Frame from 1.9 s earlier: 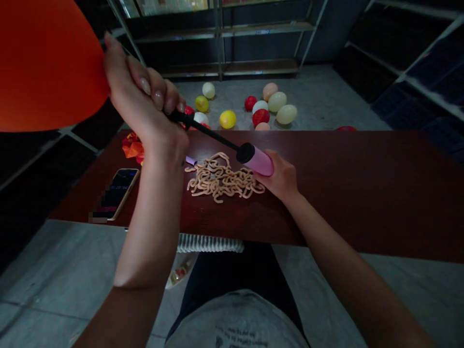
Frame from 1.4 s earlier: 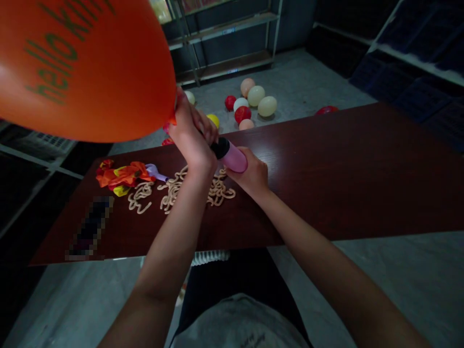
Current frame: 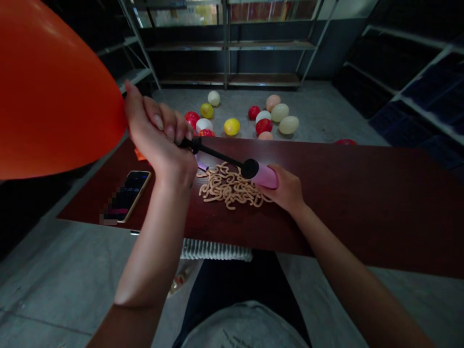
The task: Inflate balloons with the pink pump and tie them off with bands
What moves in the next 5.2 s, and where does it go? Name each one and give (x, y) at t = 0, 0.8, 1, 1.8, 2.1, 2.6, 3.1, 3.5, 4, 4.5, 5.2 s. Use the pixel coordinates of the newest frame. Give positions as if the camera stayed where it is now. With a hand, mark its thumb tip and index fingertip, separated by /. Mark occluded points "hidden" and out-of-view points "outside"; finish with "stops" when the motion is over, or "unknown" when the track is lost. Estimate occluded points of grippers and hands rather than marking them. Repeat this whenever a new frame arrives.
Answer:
orange Hello Kitty balloon: (52, 97) (158, 116) (119, 123) (19, 120) (105, 67) (161, 107) (29, 158) (5, 142) (124, 39) (150, 105) (14, 181)
pink hand pump: (254, 171) (261, 166) (247, 172) (249, 174) (266, 165) (260, 166) (241, 181) (243, 178) (266, 165) (259, 169) (242, 183)
left hand: (126, 85)/(153, 130) (225, 116)/(234, 144) (193, 127)/(202, 152) (130, 110)/(151, 144) (203, 98)/(217, 130) (222, 122)/(232, 147) (140, 142)/(153, 168) (127, 132)/(145, 159) (219, 102)/(230, 133) (222, 128)/(230, 154) (131, 149)/(143, 172)
right hand: (257, 184)/(264, 170) (260, 179)/(267, 166) (255, 184)/(259, 171) (257, 185)/(263, 171) (267, 177)/(273, 164) (263, 178)/(269, 166) (254, 188)/(259, 176) (252, 189)/(260, 174) (262, 179)/(270, 166) (261, 181)/(268, 165) (255, 189)/(261, 178)

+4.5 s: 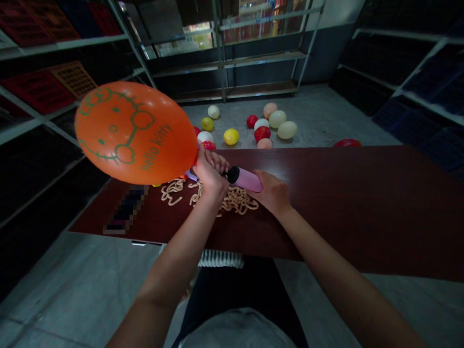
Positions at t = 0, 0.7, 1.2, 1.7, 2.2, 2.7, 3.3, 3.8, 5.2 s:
orange Hello Kitty balloon: (136, 133) (34, 201) (87, 116) (140, 139) (68, 179) (25, 159) (154, 92) (94, 156) (151, 119)
pink hand pump: (241, 177) (225, 191) (244, 175) (243, 175) (228, 188) (231, 184) (258, 171) (236, 180) (255, 170)
left hand: (201, 144)/(209, 166) (126, 168)/(134, 187) (173, 119)/(194, 151) (206, 141)/(215, 160) (146, 164)/(153, 181) (115, 143)/(133, 170) (227, 126)/(234, 151) (168, 144)/(183, 166) (221, 128)/(230, 151)
right hand: (248, 187)/(253, 172) (242, 195)/(248, 185) (248, 187)/(255, 176) (249, 186)/(255, 174) (244, 192)/(249, 182) (242, 191)/(248, 179) (255, 180)/(266, 163) (249, 188)/(252, 175) (255, 180)/(263, 172)

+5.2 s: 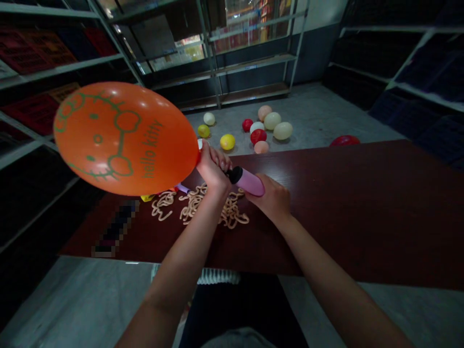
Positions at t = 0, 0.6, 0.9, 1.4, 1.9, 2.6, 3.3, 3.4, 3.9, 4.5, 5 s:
orange Hello Kitty balloon: (125, 138) (66, 189) (51, 207) (13, 134) (103, 134) (35, 206) (35, 98) (92, 103) (100, 141) (53, 210) outside
pink hand pump: (243, 179) (224, 194) (218, 198) (233, 184) (240, 184) (216, 199) (239, 180) (243, 180) (234, 186) (218, 200) (230, 187)
left hand: (203, 139)/(214, 162) (145, 169)/(152, 187) (127, 179)/(133, 197) (127, 128)/(147, 158) (198, 147)/(208, 169) (112, 175)/(132, 196) (168, 122)/(182, 151) (190, 129)/(202, 156) (185, 150)/(193, 170) (130, 181)/(137, 198) (124, 137)/(143, 163)
right hand: (246, 188)/(254, 180) (242, 197)/(247, 186) (239, 200)/(244, 189) (240, 195)/(248, 183) (243, 193)/(249, 181) (239, 201)/(244, 192) (243, 191)/(250, 179) (244, 190)/(251, 176) (243, 194)/(247, 183) (236, 202)/(243, 191) (242, 194)/(251, 182)

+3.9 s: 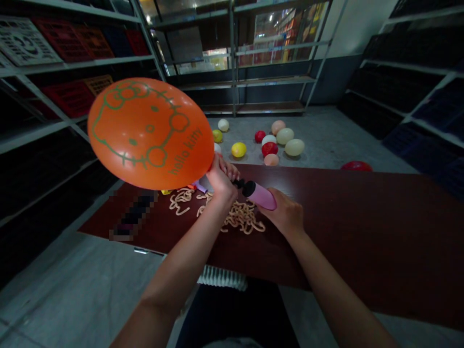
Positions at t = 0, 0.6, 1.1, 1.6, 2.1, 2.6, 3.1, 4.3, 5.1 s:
orange Hello Kitty balloon: (151, 133) (93, 188) (77, 126) (173, 120) (122, 148) (80, 181) (73, 103) (50, 158) (97, 108)
pink hand pump: (255, 192) (238, 204) (255, 193) (269, 188) (253, 193) (236, 203) (256, 191) (241, 202) (260, 190)
left hand: (217, 152)/(223, 171) (160, 172)/(165, 189) (173, 133)/(186, 158) (242, 145)/(249, 168) (198, 145)/(207, 170) (156, 170)/(160, 188) (174, 123)/(189, 153) (154, 161)/(166, 185) (198, 131)/(210, 157)
right hand: (260, 202)/(265, 192) (252, 209)/(260, 199) (260, 202)/(269, 192) (266, 196)/(275, 189) (259, 203)/(265, 192) (252, 208)/(258, 199) (259, 200)/(267, 189) (253, 208)/(258, 197) (259, 200)/(268, 189)

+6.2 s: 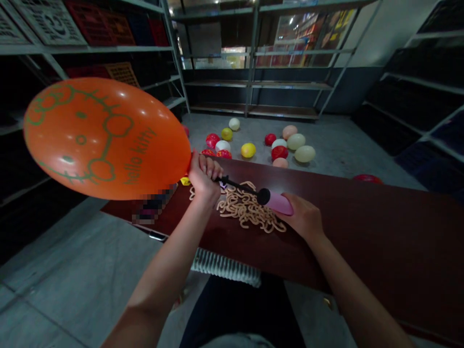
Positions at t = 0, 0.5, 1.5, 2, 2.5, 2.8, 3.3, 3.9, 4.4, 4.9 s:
orange Hello Kitty balloon: (107, 138) (100, 139) (183, 97) (116, 160) (122, 120) (205, 66) (203, 117) (121, 155) (144, 146) (224, 117)
pink hand pump: (268, 199) (268, 197) (279, 190) (260, 198) (279, 192) (292, 188) (283, 189) (263, 200) (275, 196) (293, 191)
left hand: (193, 146)/(203, 171) (188, 143)/(198, 167) (247, 137)/(252, 161) (187, 151)/(193, 170) (204, 123)/(214, 149) (262, 124)/(265, 152) (258, 144)/(263, 165) (186, 150)/(196, 171) (211, 140)/(220, 159) (273, 144)/(275, 167)
right hand: (274, 207)/(280, 197) (273, 207)/(281, 196) (277, 201)/(286, 191) (270, 208)/(278, 198) (276, 203)/(287, 193) (282, 199)/(293, 190) (280, 201)/(289, 192) (273, 209)/(281, 198) (280, 204)/(287, 194) (288, 199)/(298, 194)

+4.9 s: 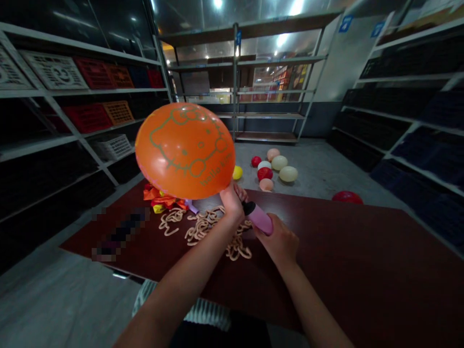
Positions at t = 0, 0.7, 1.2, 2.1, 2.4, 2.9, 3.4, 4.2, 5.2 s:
orange Hello Kitty balloon: (185, 151) (102, 176) (98, 179) (175, 161) (157, 150) (91, 180) (30, 195) outside (96, 162)
pink hand pump: (256, 215) (233, 221) (228, 223) (253, 214) (240, 215) (225, 225) (184, 232) (127, 246) (172, 241)
left hand: (232, 171)/(236, 192) (174, 175)/(179, 194) (164, 181)/(167, 195) (227, 172)/(231, 191) (210, 174)/(215, 193) (162, 178)/(164, 195) (115, 182)/(115, 203) (95, 197)/(92, 219) (140, 198)/(135, 219)
right hand: (255, 223)/(265, 216) (245, 230)/(252, 219) (244, 231)/(250, 220) (252, 224)/(263, 216) (245, 226)/(254, 217) (238, 233)/(246, 221) (204, 241)/(188, 213) (131, 258)/(122, 226) (170, 220)/(188, 210)

